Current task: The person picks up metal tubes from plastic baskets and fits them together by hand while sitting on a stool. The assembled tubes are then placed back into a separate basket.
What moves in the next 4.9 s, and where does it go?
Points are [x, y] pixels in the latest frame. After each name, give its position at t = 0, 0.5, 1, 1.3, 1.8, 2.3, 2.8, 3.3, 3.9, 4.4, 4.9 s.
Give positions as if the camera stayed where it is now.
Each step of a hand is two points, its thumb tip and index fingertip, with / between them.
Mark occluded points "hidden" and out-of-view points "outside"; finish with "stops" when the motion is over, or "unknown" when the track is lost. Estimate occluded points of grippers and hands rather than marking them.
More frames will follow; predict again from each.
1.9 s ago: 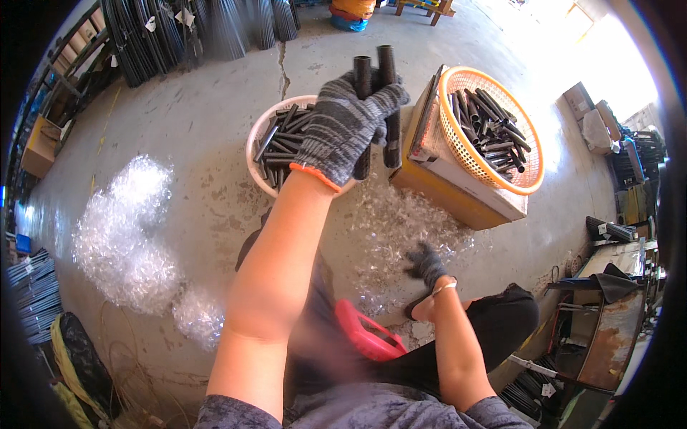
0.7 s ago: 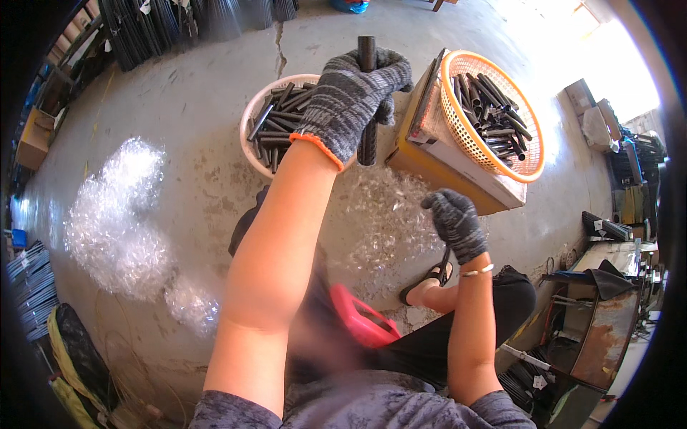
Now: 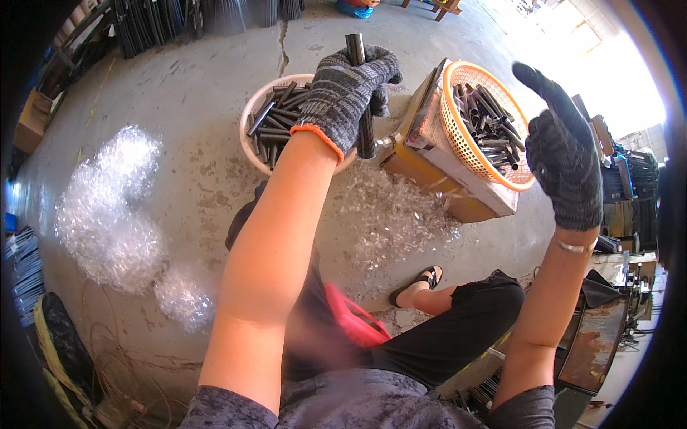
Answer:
black metal tube: [362, 97] [391, 123] [415, 162] [443, 164] [403, 117] [396, 130] [403, 128] [383, 110] [359, 88] [384, 108] [370, 95]
black metal tube: [435, 223] [425, 177] [452, 128] [464, 148] [432, 85] [432, 103] [426, 130] [414, 112] [390, 79] [415, 103] [400, 90]
clear plastic film strip: hidden [570, 143] [620, 174] [638, 189] [473, 199] hidden hidden hidden hidden hidden hidden
left hand: [395, 63]/[395, 67] [426, 96]/[422, 95] [438, 114]/[444, 135] [463, 116]/[463, 129] [453, 106]/[444, 99] [440, 122]/[437, 114] [440, 95]/[432, 91] [424, 84]/[420, 87] [385, 43]/[383, 47] [414, 66]/[413, 73] [397, 53]/[397, 60]
right hand: [532, 113]/[523, 71] [581, 51]/[556, 12] unknown

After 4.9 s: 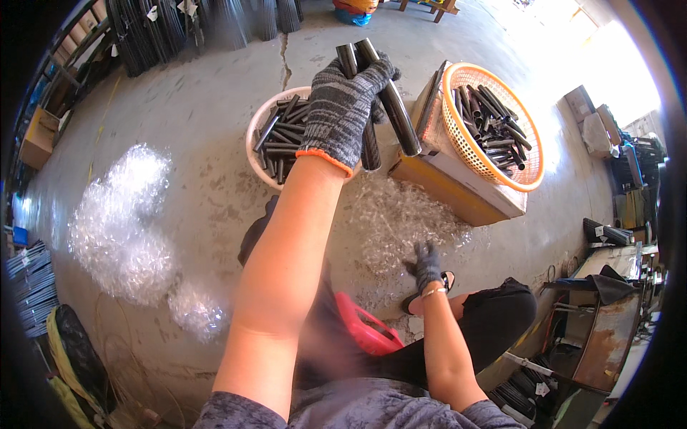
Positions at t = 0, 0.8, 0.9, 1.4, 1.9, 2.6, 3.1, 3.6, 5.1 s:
black metal tube: [360, 107] [375, 120] [377, 115] [374, 112] [365, 110] [360, 108] [425, 170] hidden hidden
black metal tube: [390, 99] [403, 123] [405, 117] [406, 114] [396, 109] [391, 106] [433, 180] hidden hidden
left hand: [382, 61]/[384, 68] [405, 82]/[400, 82] [417, 85]/[408, 85] [408, 77]/[401, 79] [394, 70]/[390, 70] [390, 69]/[385, 70] [458, 154]/[454, 151] [439, 200]/[438, 188] [418, 204]/[418, 188]
right hand: [409, 257]/[415, 244] [404, 271]/[407, 267] [404, 257]/[412, 246] [418, 200]/[413, 200] [423, 205]/[433, 189] [404, 254]/[409, 251] [426, 212]/[428, 188] [392, 240]/[389, 234] [394, 279]/[392, 270]

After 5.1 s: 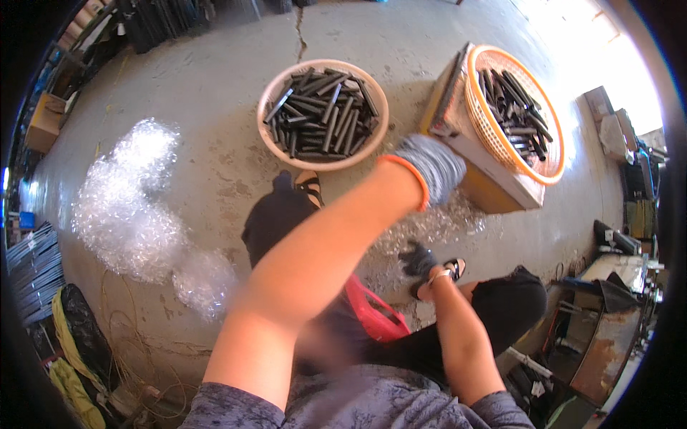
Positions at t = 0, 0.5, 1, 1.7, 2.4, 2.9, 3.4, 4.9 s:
black metal tube: hidden hidden hidden hidden [526, 114] [509, 111] [515, 120] [522, 94]
black metal tube: hidden hidden hidden hidden hidden [513, 130] [513, 130] [528, 110]
left hand: [437, 188]/[438, 171] [429, 150]/[434, 147] [425, 163]/[451, 124] [444, 161]/[451, 139] [517, 120]/[519, 94] [496, 111]/[493, 100] [502, 134]/[499, 118] [512, 116]/[505, 119]
right hand: [404, 262]/[402, 252] [496, 219]/[498, 199] [472, 227]/[471, 204] [461, 224]/[455, 220] [482, 219]/[474, 209] [477, 204]/[473, 205] [486, 198]/[482, 198] [499, 185]/[505, 172]

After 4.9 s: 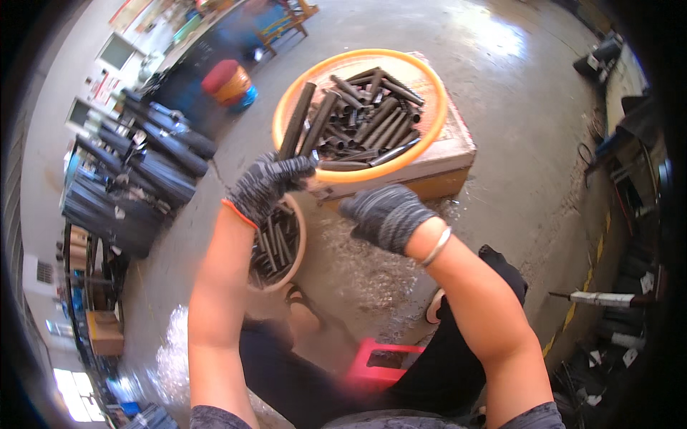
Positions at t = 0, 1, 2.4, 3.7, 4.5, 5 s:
black metal tube: [295, 129] [299, 218] [299, 266] [251, 276] [283, 281] [274, 284]
black metal tube: [316, 131] [318, 215] [317, 271] [267, 285] [297, 293] [289, 296]
clear plastic film strip: hidden hidden hidden [357, 203] [321, 257] hidden
left hand: [302, 163]/[310, 164] [309, 246]/[318, 243] [319, 263]/[329, 243] [270, 293]/[281, 275] [300, 295]/[314, 262] [287, 283]/[308, 252]
right hand: [354, 224]/[349, 207] [308, 224]/[304, 216] [294, 230]/[289, 236] [441, 109]/[438, 103] [317, 278]/[312, 265] [310, 250]/[326, 256]

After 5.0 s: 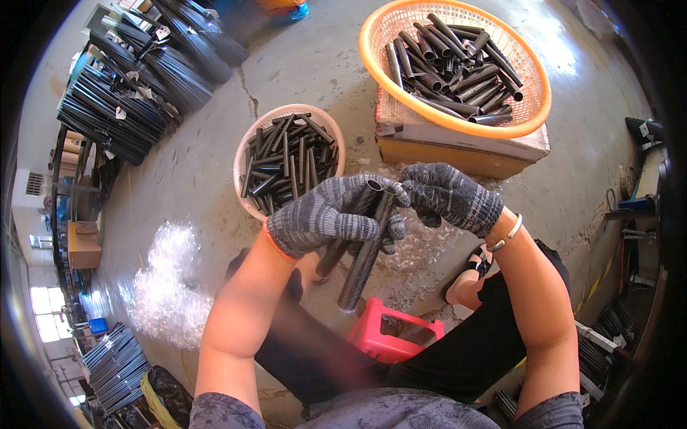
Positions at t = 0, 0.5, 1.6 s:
black metal tube: [348, 228] [317, 227] [328, 234]
black metal tube: [367, 250] [340, 244] [350, 251]
left hand: [378, 234]/[401, 196] [345, 234]/[368, 198] [358, 242]/[375, 217]
right hand: [401, 194]/[413, 207] [472, 188]/[478, 186] [455, 184]/[461, 182]

